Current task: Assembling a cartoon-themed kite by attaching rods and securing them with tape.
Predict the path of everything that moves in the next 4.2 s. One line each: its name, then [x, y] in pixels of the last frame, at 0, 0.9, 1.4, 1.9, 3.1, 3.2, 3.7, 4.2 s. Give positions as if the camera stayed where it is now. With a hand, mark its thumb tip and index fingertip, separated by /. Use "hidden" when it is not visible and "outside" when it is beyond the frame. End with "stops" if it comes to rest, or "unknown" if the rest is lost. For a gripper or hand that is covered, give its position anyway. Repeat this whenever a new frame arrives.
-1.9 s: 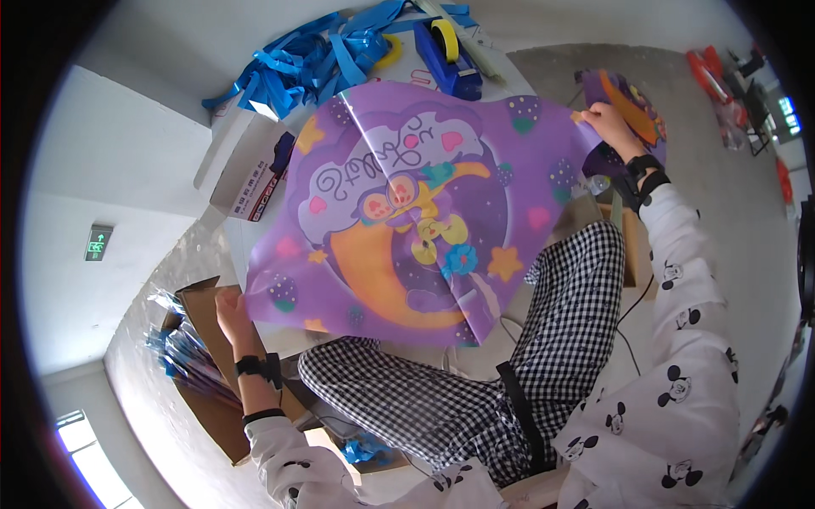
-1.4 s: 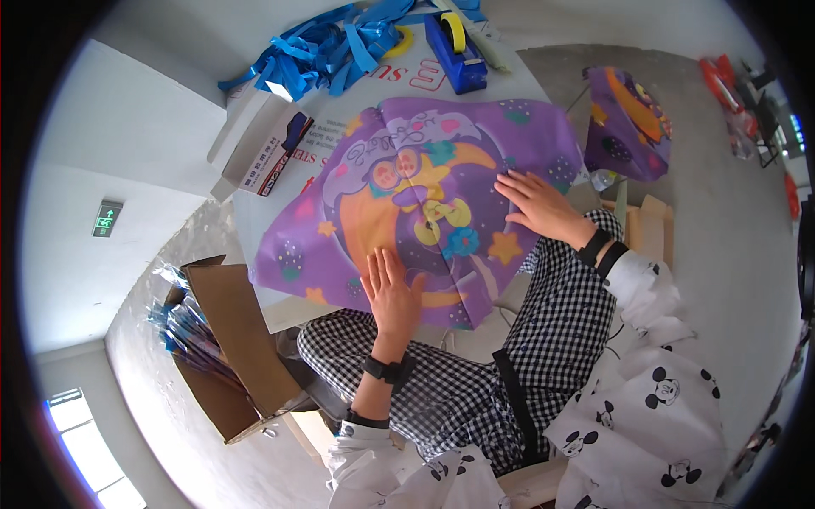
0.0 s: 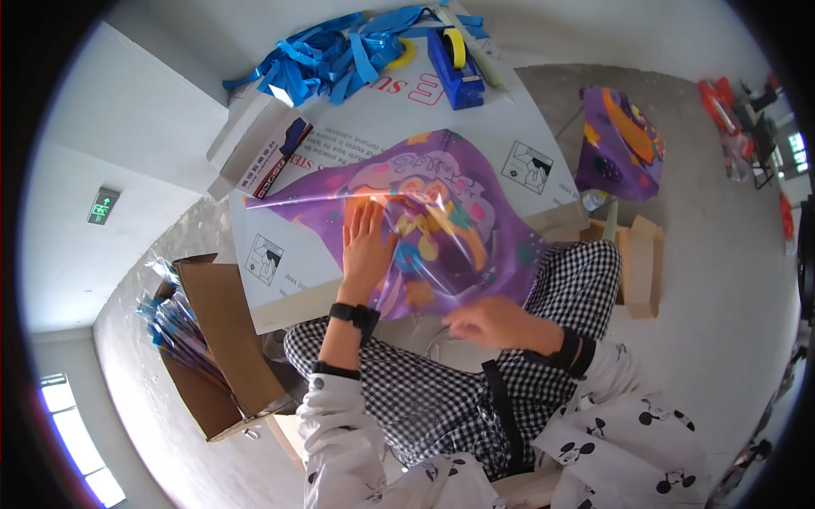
purple cartoon kite sheet: [420, 223] [412, 216] [413, 195] [420, 199] [414, 204] [403, 204] [413, 195] [414, 199]
left hand: [396, 235]/[377, 205] [385, 212]/[375, 186] [408, 251]/[407, 234] [414, 250]/[410, 225] [365, 269]/[333, 250] [404, 263]/[387, 236] [378, 262]/[360, 241] [331, 279]/[307, 264]
right hand: [458, 338]/[455, 326] [497, 190]/[503, 164] [428, 246]/[421, 221] [422, 248]/[421, 221] [509, 192]/[527, 164] [443, 232]/[436, 203] [451, 225]/[461, 195] [504, 205]/[530, 167]

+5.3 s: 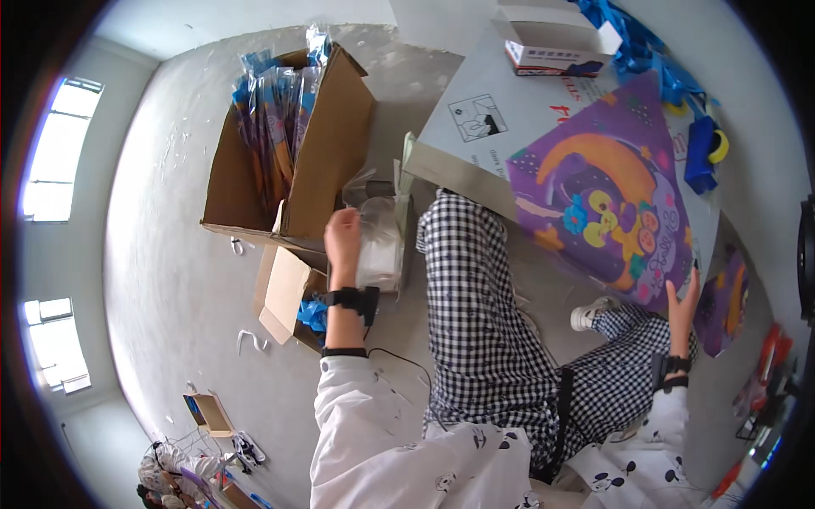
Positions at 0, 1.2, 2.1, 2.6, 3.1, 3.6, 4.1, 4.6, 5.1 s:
thin white kite rod: hidden [351, 181] [658, 244] [650, 249] [649, 257] [648, 257] [643, 262] [650, 263] [605, 260]
small white tape dispenser carton: [558, 45] [558, 45] [555, 51] [536, 48] [532, 42] [534, 41] [538, 42] [555, 44] [562, 52]
left hand: [357, 215]/[354, 210] [198, 189]/[183, 155] [539, 65]/[536, 63] [543, 66]/[541, 63] [556, 72]/[550, 67] [552, 69]/[547, 65] [551, 69]/[549, 68] [553, 54]/[558, 52] [561, 144]/[566, 133]
right hand: [671, 281]/[694, 267] [611, 344]/[631, 320] [633, 331]/[623, 329] [628, 329]/[618, 327] [626, 329]/[616, 327] [625, 330]/[615, 328] [623, 330]/[612, 328] [626, 332]/[615, 330] [620, 358]/[621, 346]

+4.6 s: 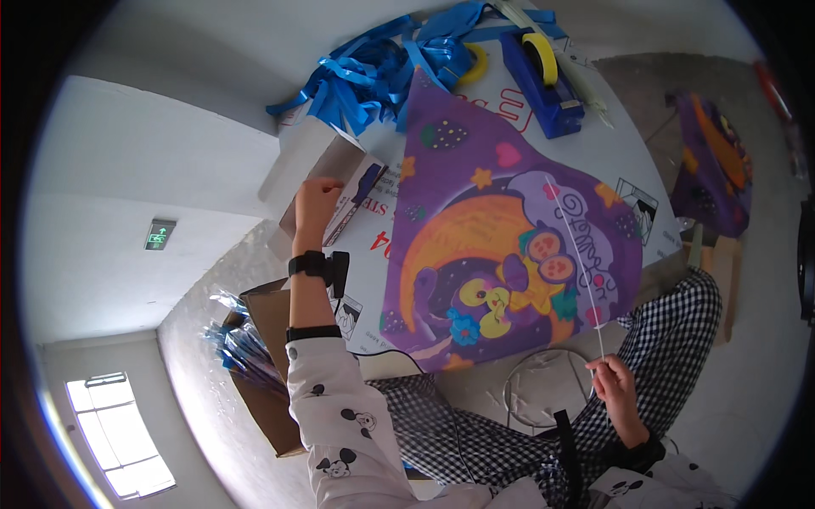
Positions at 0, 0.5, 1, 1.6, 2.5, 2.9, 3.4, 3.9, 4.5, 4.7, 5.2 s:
thin white kite rod: [585, 267] [450, 418] [477, 463] [481, 461] [471, 406] [485, 309] [477, 298] [482, 295] [475, 294] stops
left hand: [335, 190]/[339, 179] [324, 400]/[324, 382] [362, 467]/[358, 455] [369, 458]/[366, 445] [453, 405]/[449, 389] [479, 344]/[473, 336] [437, 335]/[417, 318] stops
right hand: [601, 364]/[589, 370] [578, 428]/[571, 420] [598, 452]/[593, 447] [603, 453]/[598, 448] [570, 420]/[566, 412] [515, 306]/[509, 304] [512, 290]/[506, 287] [506, 289]/[501, 283] [490, 294]/[491, 291] stops

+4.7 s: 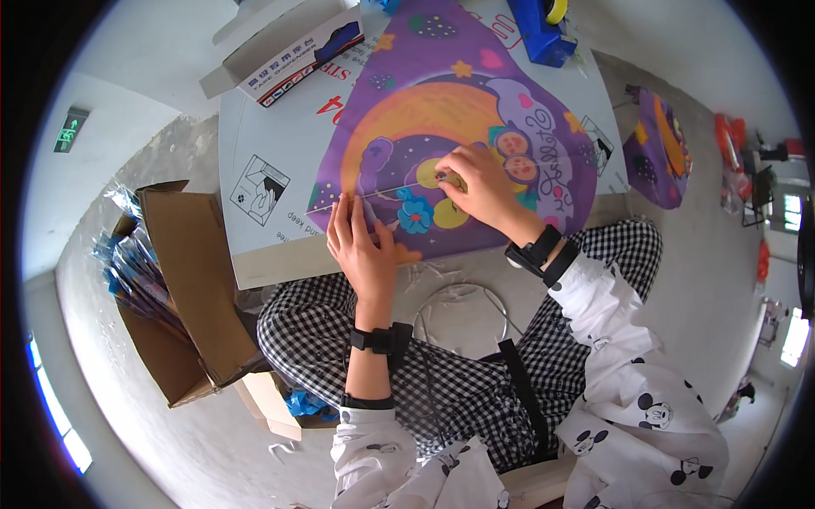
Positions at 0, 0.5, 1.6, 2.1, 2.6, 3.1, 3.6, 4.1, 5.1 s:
thin white kite rod: [430, 179] [428, 181] [448, 175] [445, 175] [446, 175] [444, 176] [444, 176] stops
right hand: [445, 178]/[447, 173] [444, 178]/[449, 177] [478, 175]/[472, 170] [479, 172]/[476, 171] [486, 173]/[480, 169] [478, 171]/[477, 167] [479, 175]/[479, 172] [479, 172]/[473, 166] [487, 171]/[480, 166]

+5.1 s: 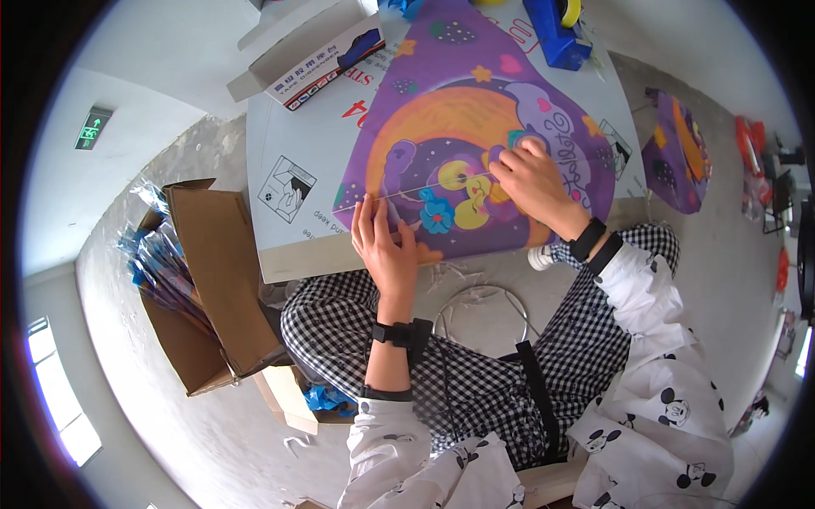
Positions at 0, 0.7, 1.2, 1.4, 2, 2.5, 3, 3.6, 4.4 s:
long strip of clear tape: hidden hidden hidden hidden hidden [572, 60] [582, 145] [588, 147] [592, 322]
left hand: [398, 223]/[383, 201] [396, 223]/[382, 202] [390, 226]/[373, 202] [417, 244]/[403, 211] [547, 64]/[556, 75] [526, 27]/[543, 50] [550, 32]/[552, 50] [559, 43]/[554, 50] [125, 348]/[118, 271]
right hand: [507, 174]/[500, 168] [503, 173]/[497, 168] [528, 164]/[526, 152] [579, 91]/[583, 81] [569, 26]/[560, 28] [569, 62]/[563, 79] [594, 282]/[595, 290] [590, 296]/[588, 300] [651, 311]/[651, 303]

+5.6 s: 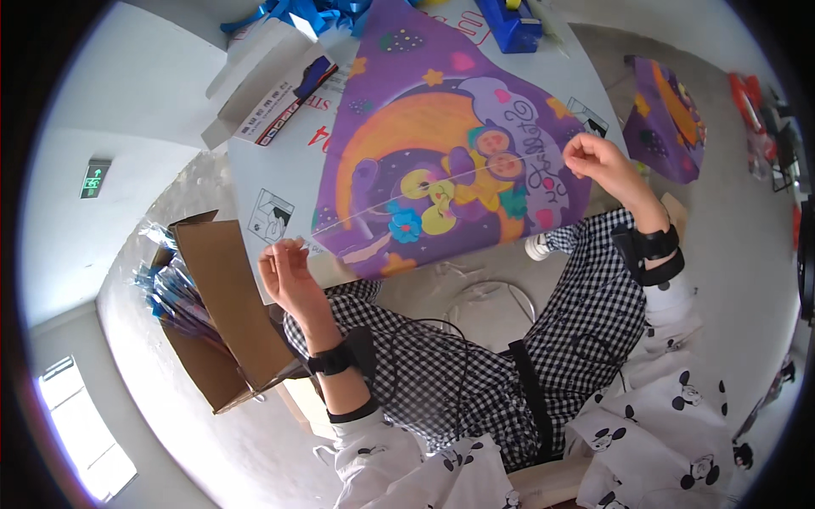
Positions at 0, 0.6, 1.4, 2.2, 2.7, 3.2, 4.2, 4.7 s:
left hand: [276, 249]/[279, 249] [294, 242]/[299, 245] [303, 242]/[305, 247] [308, 238]/[306, 244] [304, 241]/[305, 246] [307, 240]/[306, 245] stops
right hand: [568, 161]/[570, 164] [552, 149]/[554, 153] [545, 153]/[556, 141] [549, 150]/[557, 142] stops

